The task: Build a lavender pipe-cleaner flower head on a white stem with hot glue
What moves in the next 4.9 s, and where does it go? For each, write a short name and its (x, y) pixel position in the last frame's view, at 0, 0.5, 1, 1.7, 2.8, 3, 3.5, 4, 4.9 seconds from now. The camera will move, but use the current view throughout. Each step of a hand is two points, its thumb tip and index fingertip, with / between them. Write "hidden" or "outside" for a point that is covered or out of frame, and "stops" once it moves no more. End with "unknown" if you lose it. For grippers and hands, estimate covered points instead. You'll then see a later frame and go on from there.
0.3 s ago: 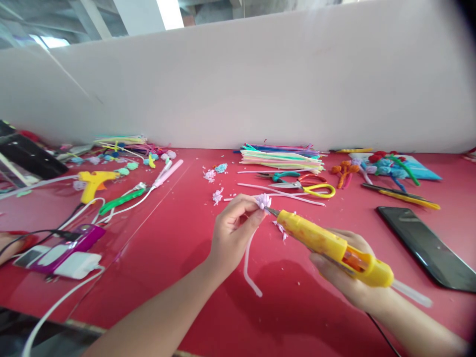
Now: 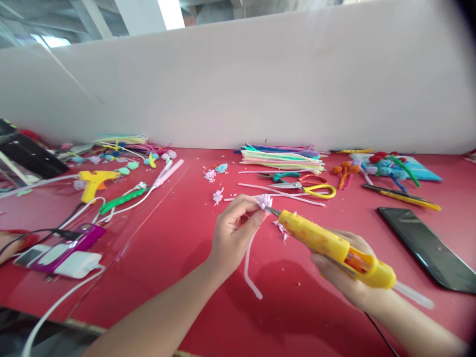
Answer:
lavender pipe-cleaner flower on white stem: (264, 203) (265, 204) (266, 204) (244, 189) (288, 231) (289, 232) stops
yellow hot glue gun: (337, 248) (336, 248) (338, 251) (308, 239) (279, 268) stops
left hand: (263, 211)/(265, 221) (264, 213)/(265, 223) (265, 213)/(265, 224) (247, 197)/(247, 205) (290, 239)/(285, 249) (291, 239)/(286, 248) (288, 243)/(284, 250) (286, 244)/(284, 252) (287, 242)/(290, 254)
right hand: (308, 253)/(332, 270) (311, 252)/(334, 269) (314, 253)/(336, 270) (296, 247)/(308, 252) (306, 239)/(300, 238) (307, 238)/(299, 238) (306, 238)/(298, 240) (305, 238)/(297, 241) (308, 242)/(302, 241)

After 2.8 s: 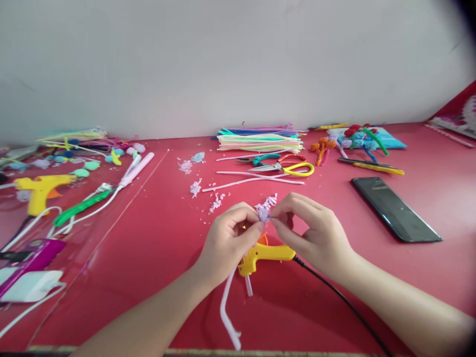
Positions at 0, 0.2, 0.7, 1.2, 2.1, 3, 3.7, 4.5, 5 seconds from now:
lavender pipe-cleaner flower on white stem: (263, 215) (263, 216) (264, 219) (264, 219) (265, 218) (267, 223) (270, 227) (246, 220) (232, 212)
left hand: (265, 224)/(260, 234) (266, 224)/(261, 233) (263, 227)/(260, 236) (261, 229)/(259, 237) (261, 227)/(264, 239) (252, 231)/(267, 228) (253, 234)/(270, 233) (236, 224)/(245, 223) (227, 212)/(236, 204)
right hand: (280, 221)/(274, 222) (281, 220)/(273, 222) (280, 220)/(272, 224) (279, 220)/(271, 224) (281, 224)/(275, 224) (286, 241)/(278, 242) (288, 245)/(279, 245) (277, 234)/(274, 238) (274, 220)/(267, 222)

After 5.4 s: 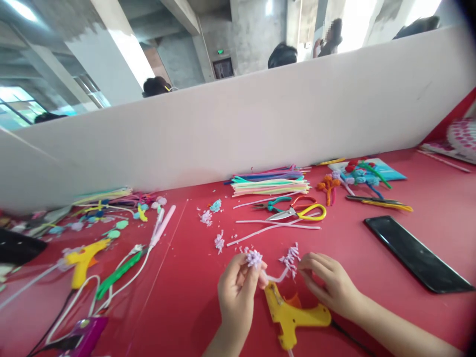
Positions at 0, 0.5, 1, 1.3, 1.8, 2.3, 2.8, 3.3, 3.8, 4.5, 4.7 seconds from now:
lavender pipe-cleaner flower on white stem: (254, 260) (283, 257) (306, 237) (295, 228) (297, 226) (295, 227) (293, 232) (291, 224) (279, 238) (279, 247) (299, 258)
left hand: (257, 262)/(260, 266) (286, 264)/(286, 268) (317, 246)/(308, 251) (301, 234)/(295, 242) (303, 234)/(298, 241) (301, 235)/(295, 243) (292, 236)/(293, 236) (296, 229)/(293, 234) (284, 245)/(281, 249) (285, 255)/(278, 261) (296, 267)/(293, 275)
right hand: (306, 273)/(300, 274) (313, 256)/(315, 260) (329, 243)/(330, 243) (315, 238)/(311, 236) (314, 231)/(308, 231) (314, 231)/(309, 233) (319, 229)/(320, 235) (319, 222)/(325, 234) (307, 304)/(311, 314) (303, 309)/(304, 320) (306, 274)/(306, 275)

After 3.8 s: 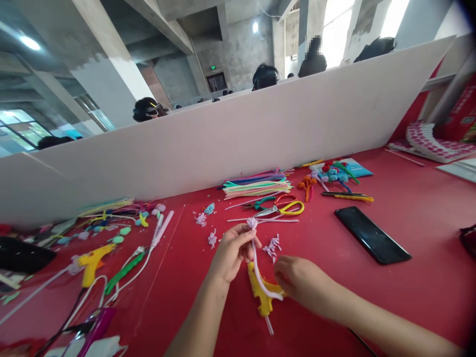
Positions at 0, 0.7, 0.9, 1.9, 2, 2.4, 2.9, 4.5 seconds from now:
lavender pipe-cleaner flower on white stem: (252, 226) (254, 234) (268, 240) (252, 237) (246, 234) (233, 230) (250, 238) (251, 239)
yellow hot glue gun: (263, 290) (263, 290) (263, 290) (261, 294) (260, 295) (294, 234) (282, 257) hidden
left hand: (256, 231)/(254, 234) (258, 240)/(253, 245) (266, 247)/(263, 254) (257, 245)/(259, 249) (253, 241)/(257, 244) (236, 236)/(242, 239) (253, 242)/(254, 253) (254, 244)/(255, 254)
right hand: (278, 278)/(280, 286) (268, 276)/(272, 288) (270, 250)/(274, 254) (280, 298)/(263, 286) (278, 294)/(263, 292) (288, 247)/(287, 243) (275, 267)/(280, 270) unknown

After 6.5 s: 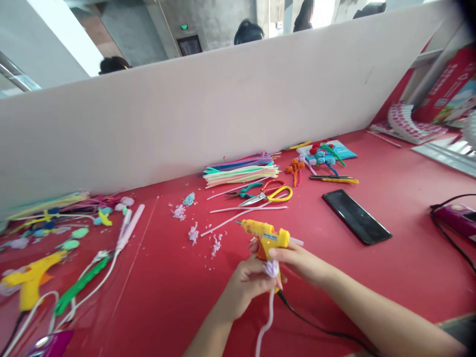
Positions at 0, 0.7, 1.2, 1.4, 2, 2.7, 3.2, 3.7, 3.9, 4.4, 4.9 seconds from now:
lavender pipe-cleaner flower on white stem: (271, 270) (238, 236) (238, 236) (238, 236) (237, 236) (221, 232) (237, 234) (241, 237) (241, 237) (244, 240) (243, 241)
yellow hot glue gun: (267, 237) (273, 252) (274, 251) (274, 251) (274, 250) (263, 259) (256, 290) stops
left hand: (277, 276)/(281, 287) (242, 243)/(242, 253) (242, 242)/(243, 253) (242, 241)/(243, 253) (242, 241)/(243, 252) (226, 237)/(230, 244) (240, 240)/(244, 245) (245, 244)/(249, 249) (245, 244)/(248, 250) (247, 246)/(248, 258) (246, 247)/(245, 261)
right hand: (268, 249)/(257, 250) (269, 264)/(271, 268) (270, 260)/(279, 269) (270, 260)/(280, 269) (269, 259)/(282, 269) (263, 273)/(271, 272) (270, 253)/(268, 251) (263, 240)/(263, 234) (264, 233)/(258, 231) (251, 236)/(249, 239) (247, 237)/(247, 241)

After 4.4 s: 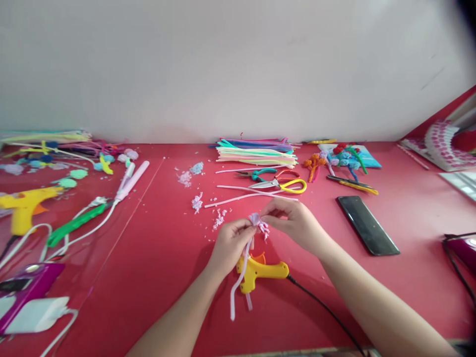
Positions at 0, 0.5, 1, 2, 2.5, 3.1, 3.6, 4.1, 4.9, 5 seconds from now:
lavender pipe-cleaner flower on white stem: (254, 220) (253, 221) (251, 221) (252, 221) (253, 221) (238, 208) (234, 207) (244, 212) stops
yellow hot glue gun: (258, 271) (258, 271) (258, 271) (258, 271) (258, 271) (250, 270) (287, 237) (283, 241) stops
left hand: (256, 227)/(255, 238) (254, 228)/(251, 241) (254, 228)/(250, 242) (253, 229)/(248, 244) (253, 227)/(251, 240) (242, 214)/(246, 217) (237, 213)/(240, 220) (246, 218)/(245, 229) stops
right hand: (264, 218)/(261, 220) (258, 218)/(257, 222) (259, 218)/(259, 222) (259, 221)/(256, 223) (262, 220)/(259, 221) (267, 280)/(256, 269) (276, 248)/(278, 249) (274, 251)/(281, 256) stops

